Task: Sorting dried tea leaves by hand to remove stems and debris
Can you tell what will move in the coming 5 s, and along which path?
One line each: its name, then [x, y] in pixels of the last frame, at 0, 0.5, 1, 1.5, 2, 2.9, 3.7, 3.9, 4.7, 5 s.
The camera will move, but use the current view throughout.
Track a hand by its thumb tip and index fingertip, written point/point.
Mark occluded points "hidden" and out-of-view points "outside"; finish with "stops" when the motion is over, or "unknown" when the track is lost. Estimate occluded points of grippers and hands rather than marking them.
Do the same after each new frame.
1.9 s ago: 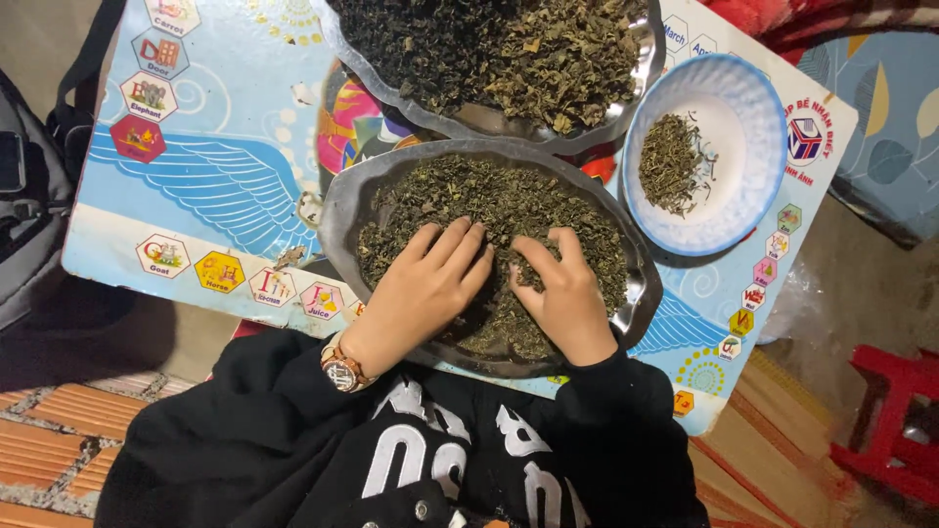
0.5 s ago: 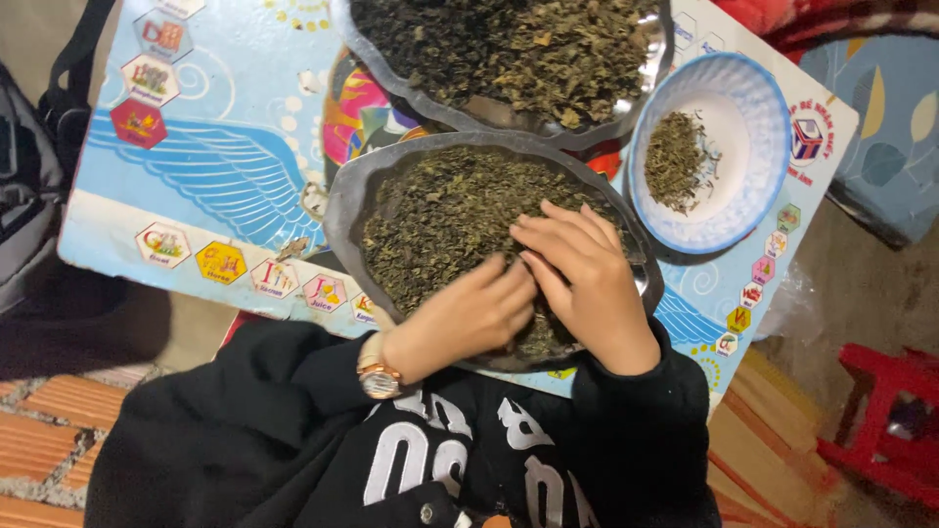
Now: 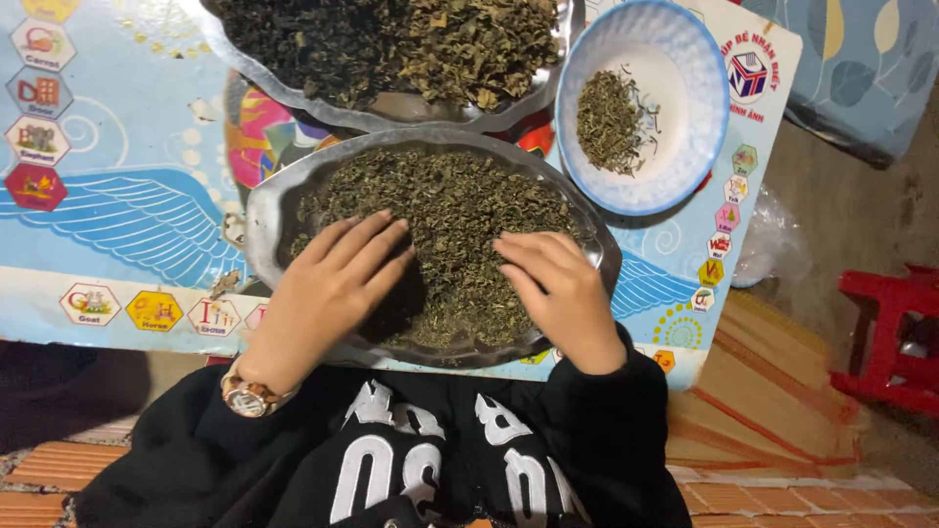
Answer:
small dried tea stem: hidden hidden hidden hidden [483, 266] [456, 298] [665, 148] hidden hidden hidden
left hand: [389, 268]/[405, 255] [378, 259]/[390, 259] [378, 258]/[388, 267] [387, 262]/[394, 272] [403, 247]/[405, 252] [449, 286]/[443, 285] [444, 290]/[432, 295] stops
right hand: [504, 263]/[494, 247] [479, 285]/[458, 269] [458, 270]/[447, 267] [465, 255]/[462, 255] [486, 266]/[485, 269] [463, 294]/[460, 295] [670, 153]/[672, 150] [581, 181]/[583, 176] [464, 224]/[473, 232] [465, 216]/[475, 226]

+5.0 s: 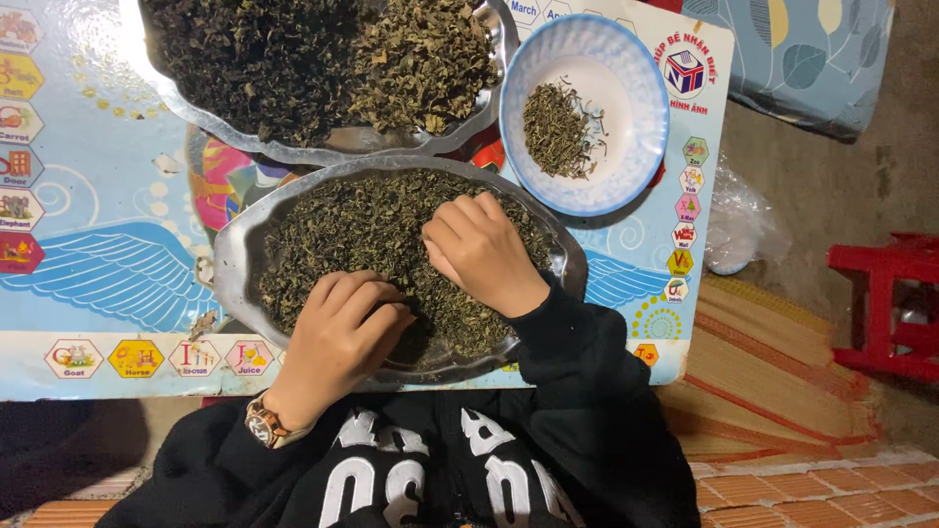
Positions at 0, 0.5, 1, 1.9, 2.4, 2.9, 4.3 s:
small dried tea stem: hidden hidden [434, 248] [420, 323] [572, 184] hidden hidden
left hand: [408, 306]/[399, 312] [409, 306]/[400, 312] [409, 305]/[397, 311] [413, 329]/[411, 331] [400, 313]/[397, 318] [404, 313]/[400, 317] [396, 316]/[396, 315]
right hand: [425, 231]/[436, 240] [428, 232]/[437, 242] [433, 237]/[441, 247] [422, 323]/[424, 319] [571, 185]/[577, 191] [457, 236]/[456, 232] [459, 272]/[453, 272]

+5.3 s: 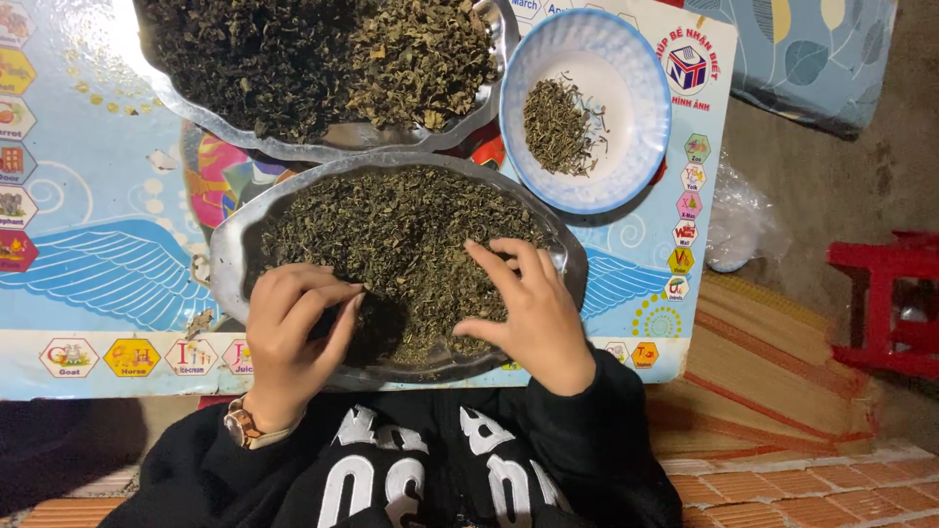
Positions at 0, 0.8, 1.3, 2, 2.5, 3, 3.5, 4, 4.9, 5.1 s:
left hand: [357, 291]/[357, 290] [373, 297]/[373, 296] [373, 296]/[373, 296] [374, 292]/[374, 294] [412, 310]/[422, 298] [411, 315]/[420, 290] [423, 333]/[426, 329] [405, 324]/[403, 320] [423, 331]/[418, 331] [411, 330]/[402, 334]
right hand: [454, 329]/[472, 246] [420, 306]/[409, 262] [450, 267]/[438, 253] [448, 280]/[443, 269] [460, 302]/[446, 275] [477, 306]/[461, 274] [465, 320]/[451, 314] [447, 303]/[451, 313] [432, 323]/[430, 318] [428, 322]/[429, 319]

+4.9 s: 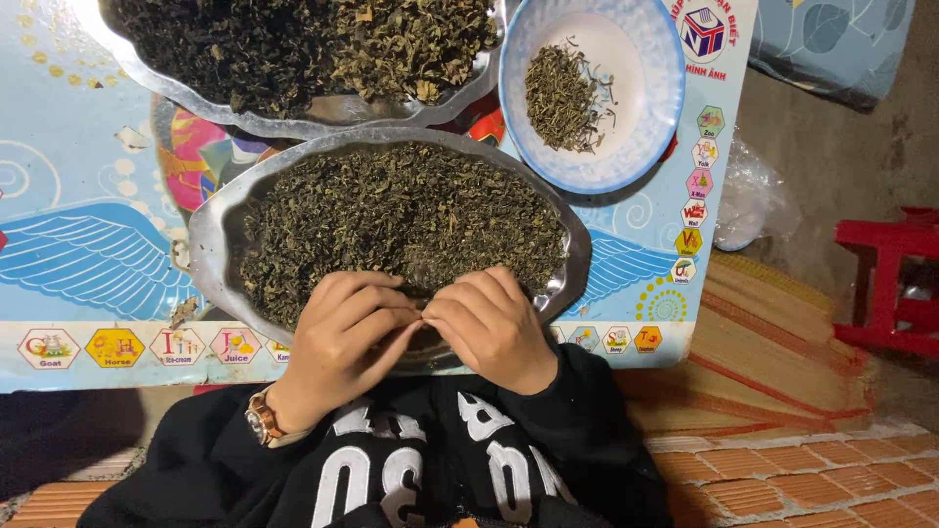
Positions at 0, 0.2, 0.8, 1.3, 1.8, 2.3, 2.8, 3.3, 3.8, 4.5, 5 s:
small dried tea stem: hidden hidden hidden [437, 298] [424, 327] [497, 277] hidden hidden hidden hidden hidden
left hand: [417, 322]/[411, 322] [404, 322]/[395, 325] [371, 304]/[362, 317] [389, 315]/[384, 325] [419, 333]/[413, 338] stops
right hand: [426, 314]/[424, 309] [421, 312]/[422, 309] [414, 308]/[408, 305] [450, 302]/[439, 311] [432, 327]/[430, 329] [506, 268]/[496, 283] [510, 208]/[508, 217] [484, 236]/[487, 235] [499, 231]/[496, 249] [467, 234]/[468, 233] [472, 239]/[470, 241]

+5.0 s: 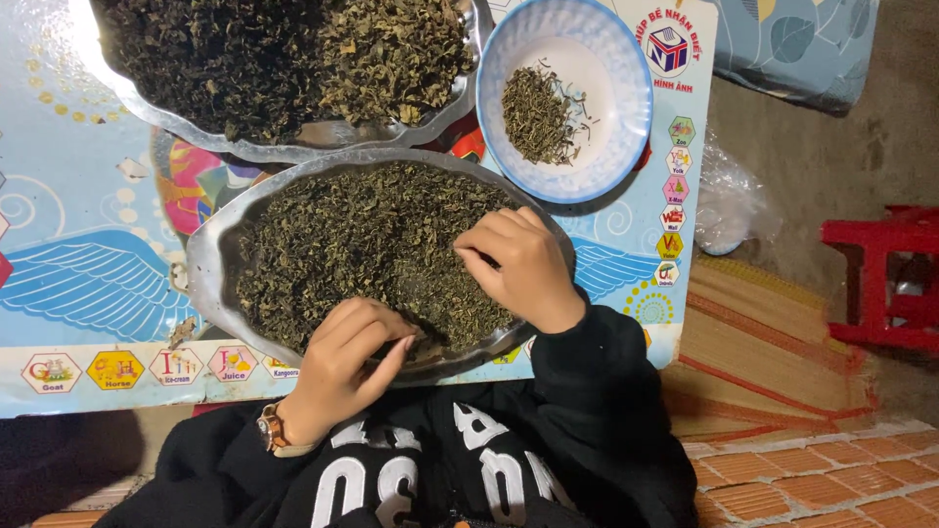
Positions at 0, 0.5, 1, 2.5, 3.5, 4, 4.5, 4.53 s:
small dried tea stem: [455, 248] [472, 244] [570, 143] hidden hidden hidden hidden hidden
right hand: [459, 246]/[457, 249] [478, 242]/[470, 242] [574, 147]/[574, 142] [465, 295]/[467, 306] [456, 298]/[454, 304] [468, 294]/[460, 297] [515, 221]/[516, 220] [530, 200]/[531, 201]

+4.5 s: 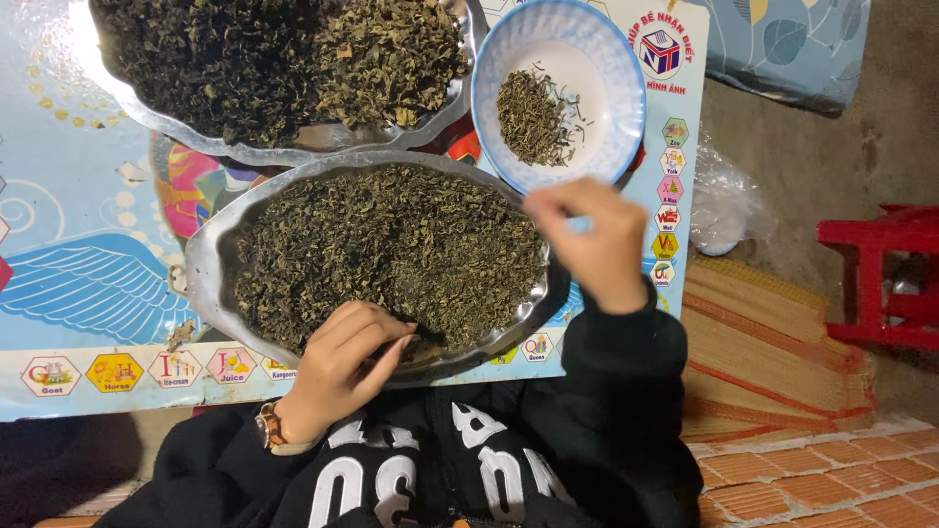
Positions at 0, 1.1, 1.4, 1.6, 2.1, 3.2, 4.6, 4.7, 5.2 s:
right hand: [525, 199]/[527, 200] [423, 304]/[411, 267] [412, 277]/[395, 265] [412, 270]/[396, 246] [426, 281]/[421, 281] [452, 256]/[448, 257] [445, 254]/[435, 249] [437, 242]/[434, 236] [420, 226]/[421, 226]

